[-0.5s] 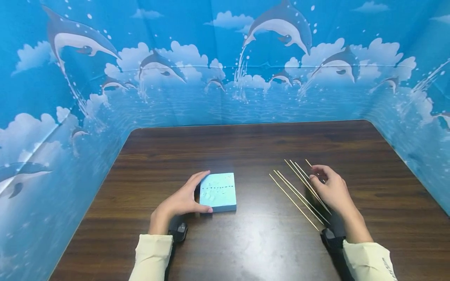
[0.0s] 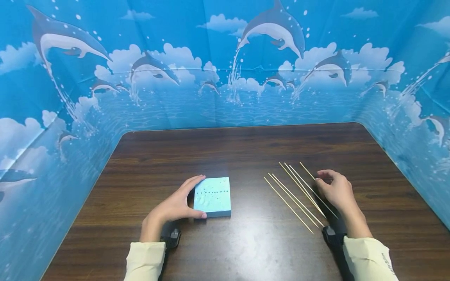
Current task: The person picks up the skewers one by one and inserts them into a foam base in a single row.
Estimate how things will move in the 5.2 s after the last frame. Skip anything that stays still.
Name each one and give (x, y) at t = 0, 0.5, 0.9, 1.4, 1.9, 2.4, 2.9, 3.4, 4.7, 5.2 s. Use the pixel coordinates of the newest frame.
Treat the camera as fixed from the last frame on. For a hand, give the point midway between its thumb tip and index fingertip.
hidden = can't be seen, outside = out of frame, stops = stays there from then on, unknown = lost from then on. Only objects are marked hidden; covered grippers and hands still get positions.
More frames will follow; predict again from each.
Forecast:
thin wooden skewer: (321, 188) (321, 188) (321, 188) (319, 173) (291, 160) (240, 159) (202, 164) (195, 166) (193, 173) (193, 173)
right hand: (312, 176) (313, 183) (314, 187) (313, 174) (288, 161) (236, 162) (200, 169) (192, 172) (236, 171) (288, 169)

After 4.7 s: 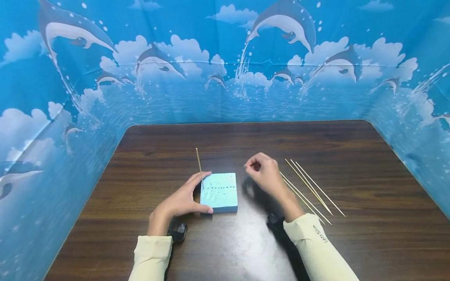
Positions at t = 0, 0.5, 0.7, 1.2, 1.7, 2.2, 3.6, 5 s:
thin wooden skewer: (320, 189) (320, 189) (320, 189) (320, 189) (321, 187) (320, 188) (287, 168) (205, 160)
right hand: (243, 168) (295, 166) (305, 170) (310, 179) (309, 182) (309, 182) (280, 165) (204, 162)

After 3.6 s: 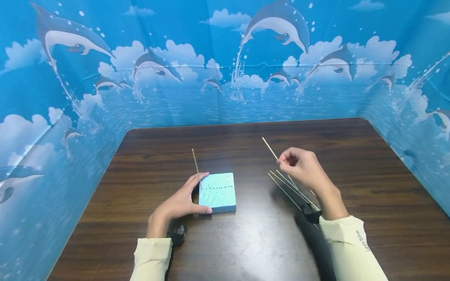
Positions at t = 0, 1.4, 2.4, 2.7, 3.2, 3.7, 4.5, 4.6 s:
thin wooden skewer: (283, 168) (202, 162) (201, 169) stops
right hand: (276, 165) (200, 163) (203, 171) (232, 163) (282, 162) (296, 170) (298, 181) (299, 181)

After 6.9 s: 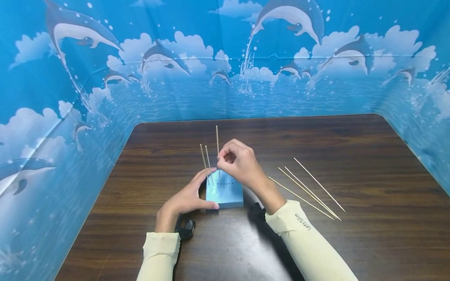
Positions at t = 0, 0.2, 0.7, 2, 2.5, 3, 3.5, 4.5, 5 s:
thin wooden skewer: (218, 155) (216, 156) (212, 160) (214, 166) stops
thin wooden skewer: (319, 184) (319, 184) (319, 184) (319, 184) (319, 184) (319, 184) (320, 183) (292, 156) (238, 152)
right hand: (217, 159) (215, 161) (212, 167) (257, 158) (298, 163) (310, 174) (311, 179) (289, 158) (236, 156)

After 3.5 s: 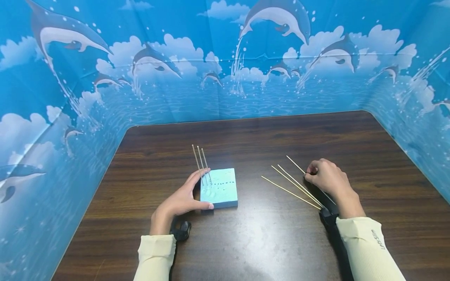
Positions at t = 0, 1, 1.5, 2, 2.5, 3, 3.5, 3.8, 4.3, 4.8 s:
thin wooden skewer: (311, 180) (283, 154) (229, 151) (211, 157) (209, 157) (210, 161) (211, 166) stops
right hand: (302, 176) (281, 156) (227, 156) (210, 162) (208, 162) (208, 167) (210, 172) (224, 164) (275, 158) (293, 169)

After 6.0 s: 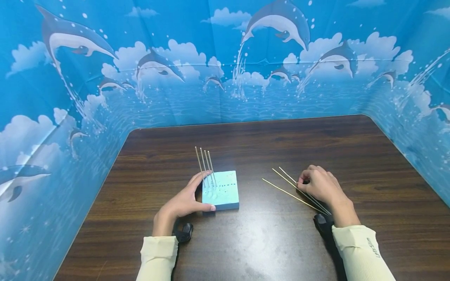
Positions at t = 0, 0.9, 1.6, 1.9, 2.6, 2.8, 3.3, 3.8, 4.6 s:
thin wooden skewer: (305, 190) (290, 170) (227, 156) (219, 158) (216, 165) stops
right hand: (296, 186) (287, 168) (228, 158) (219, 161) (216, 170) (216, 171) (222, 169) (249, 164) (287, 164)

